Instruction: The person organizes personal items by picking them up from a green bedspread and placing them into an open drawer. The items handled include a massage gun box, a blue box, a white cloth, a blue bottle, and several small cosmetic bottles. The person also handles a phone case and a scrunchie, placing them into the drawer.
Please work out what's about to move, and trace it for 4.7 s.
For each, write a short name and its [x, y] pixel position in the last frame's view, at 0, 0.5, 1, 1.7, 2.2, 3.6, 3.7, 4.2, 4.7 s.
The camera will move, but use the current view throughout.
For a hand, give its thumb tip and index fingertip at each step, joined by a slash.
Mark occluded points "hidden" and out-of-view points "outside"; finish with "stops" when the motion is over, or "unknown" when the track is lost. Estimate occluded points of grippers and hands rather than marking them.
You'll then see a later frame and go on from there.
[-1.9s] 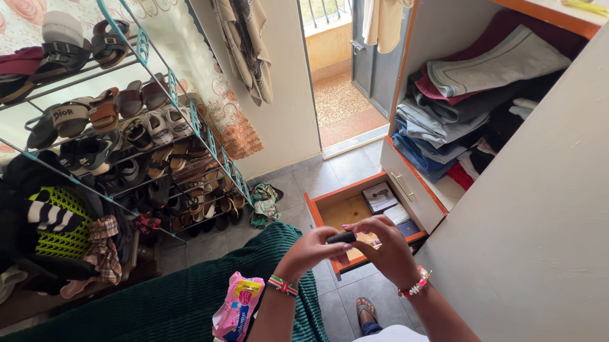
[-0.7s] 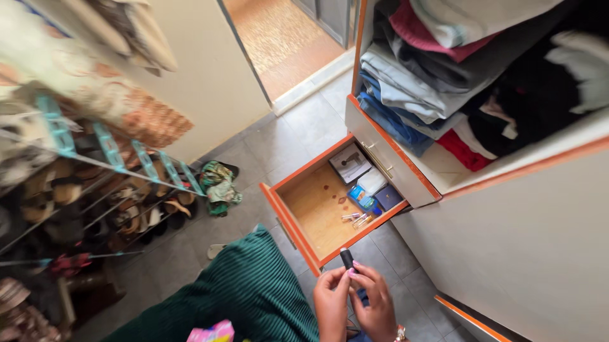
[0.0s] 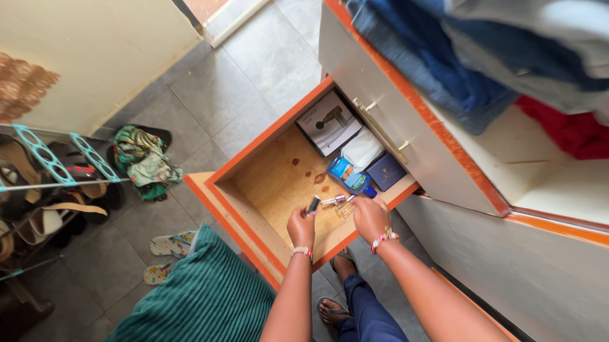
small black cosmetic tube: [313, 205] [328, 189] [329, 188] [326, 186] [327, 153] [324, 152] [324, 152] hidden hidden
left hand: [314, 211]/[308, 209] [329, 198]/[324, 192] [331, 199]/[326, 190] [327, 193]/[321, 189] [323, 162]/[319, 158] [318, 210]/[317, 205] [315, 226]/[313, 221] outside outside
right hand: [357, 208]/[353, 203] [355, 201]/[352, 201] [354, 202]/[353, 204] [354, 201]/[353, 204] [354, 200]/[353, 203] [351, 201]/[350, 199] [345, 213]/[343, 205] outside outside

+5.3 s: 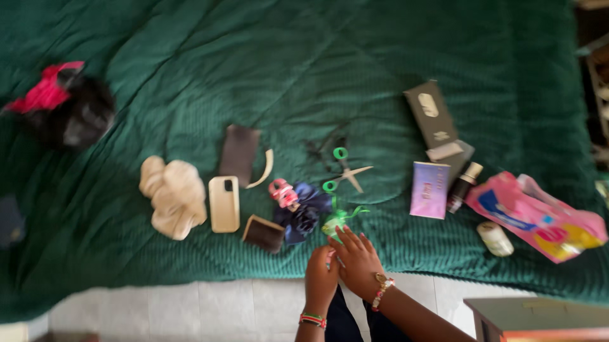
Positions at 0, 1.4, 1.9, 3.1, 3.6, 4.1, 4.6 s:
beige phone case: [224, 203] [215, 179] [214, 175] [266, 174] [267, 175] [254, 181] [250, 182]
small dark brown wallet: [264, 234] [257, 215] [254, 203] [278, 186] [290, 187] [283, 184] [298, 181]
flat dark grey pouch: [239, 155] [239, 155] [239, 155] [246, 177] [238, 180] [265, 172] [268, 178]
left hand: [334, 254]/[334, 248] [229, 198]/[220, 190] [216, 199]/[209, 182] [215, 174]/[220, 163] [214, 180]/[218, 170] [232, 181]/[243, 172] [242, 185]/[246, 179]
right hand: [337, 260]/[329, 236] [249, 208]/[250, 204] [252, 191]/[252, 189] [268, 171]/[269, 168] [278, 176]/[277, 171] [261, 179]/[279, 181] [294, 169]/[293, 170]

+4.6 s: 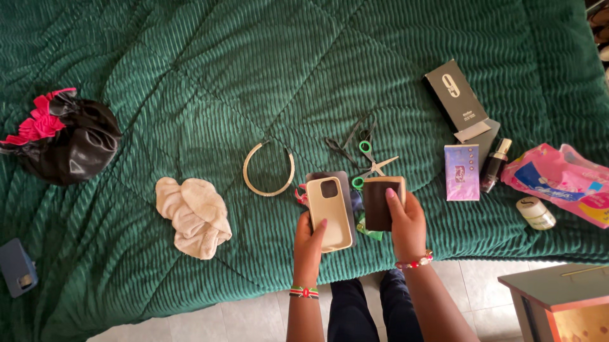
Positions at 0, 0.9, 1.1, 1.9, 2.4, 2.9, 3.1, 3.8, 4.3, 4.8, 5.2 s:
beige phone case: [329, 214] [341, 211] [341, 216] [356, 211] [373, 226] [380, 234] [382, 238] [463, 272] outside outside outside
small dark brown wallet: [383, 203] [338, 222] [341, 224] [361, 229] [373, 231] [380, 240] [382, 245] [457, 277] outside outside outside
flat dark grey pouch: [333, 201] [340, 204] [346, 210] [363, 207] [376, 223] [383, 231] [384, 235] [469, 270] outside outside outside
navy satin hair bow: [358, 201] [358, 201] [358, 201] [358, 201] [358, 201] [358, 201] [317, 210] [438, 229] [556, 313] outside outside
navy satin scrunchie: [331, 228] [331, 228] [331, 228] [331, 228] [331, 228] [331, 228] [326, 227] [488, 253] outside outside outside
pink hair claw clip: [302, 195] [302, 195] [302, 195] [302, 195] [302, 195] [287, 204] [274, 208] [274, 208] hidden hidden hidden
left hand: [324, 220]/[323, 211] [321, 221]/[327, 212] [327, 219]/[327, 210] [379, 231]/[366, 201] [313, 205]/[286, 196] [312, 222]/[305, 213] [315, 230]/[299, 212] [427, 245]/[425, 230] [537, 326]/[538, 306] outside outside
right hand: [386, 194]/[379, 194] [348, 206]/[364, 191] [357, 208]/[344, 198] [380, 204]/[356, 201] [386, 222]/[374, 206] [391, 231]/[379, 215] [393, 234]/[379, 219] [472, 277]/[461, 253] outside outside outside

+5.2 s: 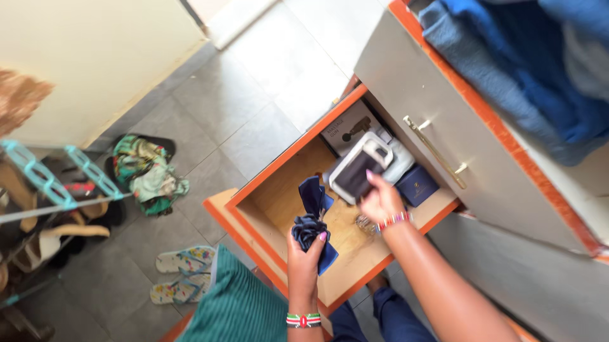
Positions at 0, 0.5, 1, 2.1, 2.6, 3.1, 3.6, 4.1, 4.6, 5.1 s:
beige phone case: [362, 167] [357, 131] [360, 128] stops
small dark brown wallet: [358, 174] [353, 134] [356, 130] stops
flat dark grey pouch: [361, 168] [355, 135] stops
navy satin hair bow: [318, 215] [322, 184] [327, 185] [340, 197] [341, 197] [363, 195] [346, 196] [327, 159] stops
navy satin scrunchie: [307, 231] [314, 188] [319, 188] [378, 223] [390, 224] [384, 220] [374, 216] [365, 204] [333, 186] [317, 175]
left hand: [323, 235]/[312, 223] [320, 202]/[312, 193] [323, 202]/[314, 192] [339, 206]/[335, 216] [325, 209]/[322, 204] [346, 192]/[337, 178] [339, 206]/[340, 204] [331, 167]/[326, 162] [320, 191]/[318, 187] [308, 184]/[303, 179]
right hand: [368, 173]/[361, 165] [366, 141]/[374, 142] [369, 153]/[377, 140] [375, 212]/[369, 211] [376, 216]/[376, 206] [369, 210]/[365, 210] [362, 206]/[358, 204] [361, 196]/[364, 195] [339, 195]/[343, 185] [332, 195]/[333, 177]

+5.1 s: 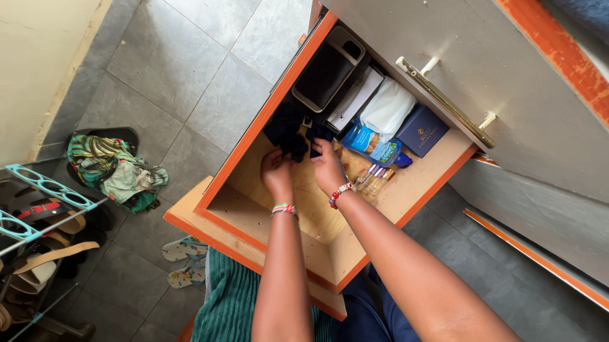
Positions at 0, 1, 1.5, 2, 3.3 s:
left hand: [288, 155]/[281, 151] [295, 184]/[296, 177] [303, 260]/[305, 249] outside outside
right hand: [319, 162]/[316, 140] [324, 178]/[320, 170] [325, 260]/[315, 250] outside outside

